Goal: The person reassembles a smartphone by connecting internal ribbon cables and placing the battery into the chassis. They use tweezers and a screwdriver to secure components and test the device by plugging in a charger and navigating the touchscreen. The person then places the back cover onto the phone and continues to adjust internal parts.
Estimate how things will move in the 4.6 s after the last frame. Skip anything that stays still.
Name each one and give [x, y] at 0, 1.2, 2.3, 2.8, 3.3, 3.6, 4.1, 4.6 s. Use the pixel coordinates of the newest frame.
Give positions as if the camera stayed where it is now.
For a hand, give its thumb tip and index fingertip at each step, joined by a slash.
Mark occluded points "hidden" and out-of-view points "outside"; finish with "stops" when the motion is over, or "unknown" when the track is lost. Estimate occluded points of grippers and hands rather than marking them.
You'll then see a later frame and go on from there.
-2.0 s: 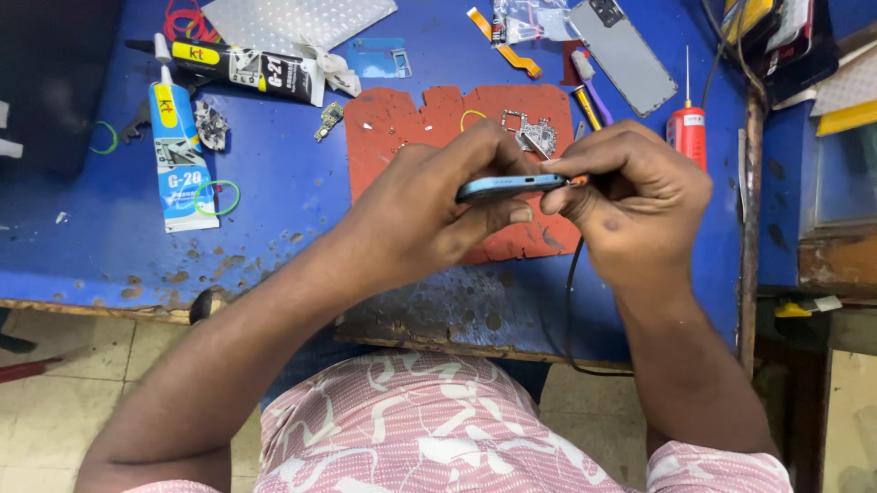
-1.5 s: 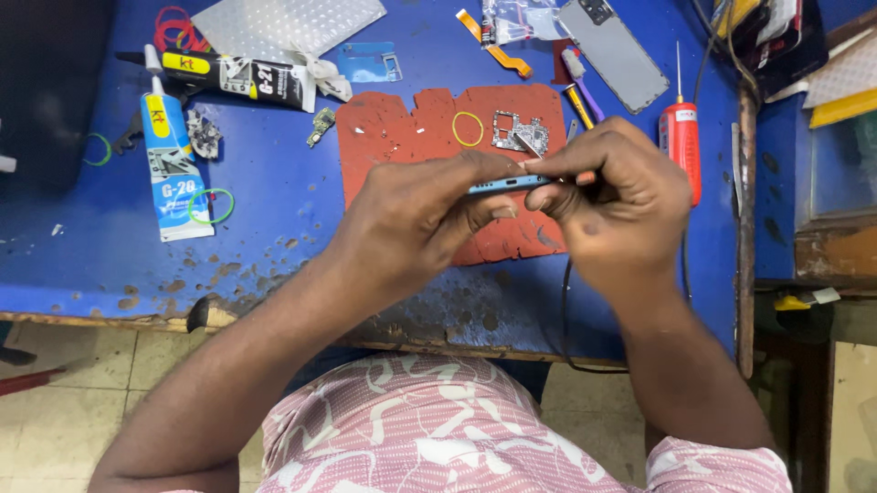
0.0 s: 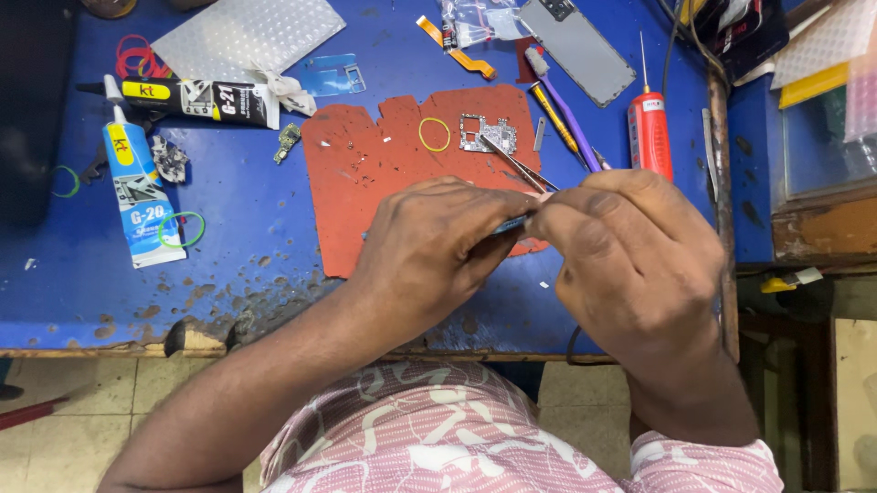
light blue smartphone: [508, 225] [395, 93] [444, 123] [449, 119] [399, 220] [395, 227] [445, 232] [439, 223]
black charging cable: [571, 342] [490, 337] [464, 330] [474, 335] [546, 357] stops
gold precision screwdriver: [554, 118] [554, 118] [554, 118] [554, 118] [554, 118] [554, 118] [554, 118] [618, 90]
left hand: [519, 240]/[530, 205] [386, 127]/[388, 99] [408, 175]/[383, 199] [425, 221]/[403, 240] [215, 78]/[243, 110] [342, 51]/[338, 69] [424, 285]/[427, 216] [425, 274]/[419, 195]
right hand: [550, 201]/[540, 204] [473, 173]/[496, 121] [461, 184]/[457, 142] [473, 176]/[470, 131] [447, 236]/[436, 218] [440, 258]/[422, 236] [573, 126]/[570, 110] [641, 119]/[632, 117]

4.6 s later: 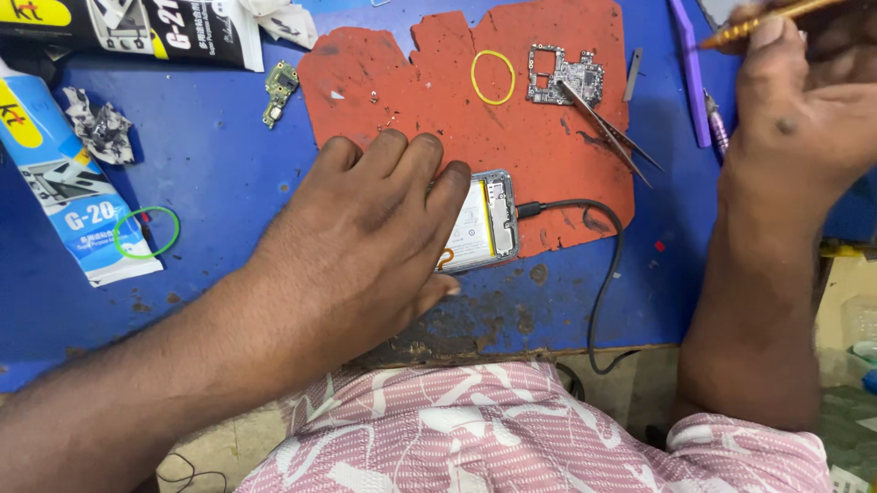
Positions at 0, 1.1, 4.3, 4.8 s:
light blue smartphone: [469, 222] [400, 245] stops
gold precision screwdriver: [774, 16] [439, 130] hidden hidden
left hand: [447, 288]/[439, 177] [324, 18]/[334, 63] unknown
right hand: [764, 51]/[754, 49] [491, 124]/[516, 95] [329, 324]/[339, 328] [362, 316]/[342, 301]

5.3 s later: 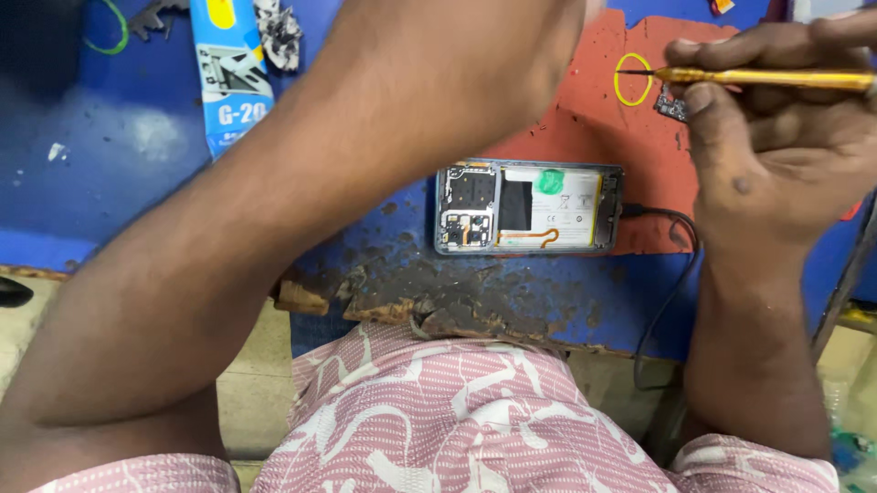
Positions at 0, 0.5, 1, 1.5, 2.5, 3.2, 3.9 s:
gold precision screwdriver: [754, 78] [762, 106] [785, 101] [639, 118] [735, 155] [703, 167] [594, 165]
left hand: [541, 68]/[533, 43] [456, 259]/[470, 169] [525, 127]/[525, 91] [541, 9]/outside [584, 149]/[572, 116] [576, 142]/[566, 120] outside
right hand: [711, 100]/[799, 34] [706, 104]/[779, 76] [716, 123]/[831, 74] [608, 125]/[679, 101] [684, 153]/[786, 151] [646, 160]/[766, 148] [569, 160]/[619, 148]

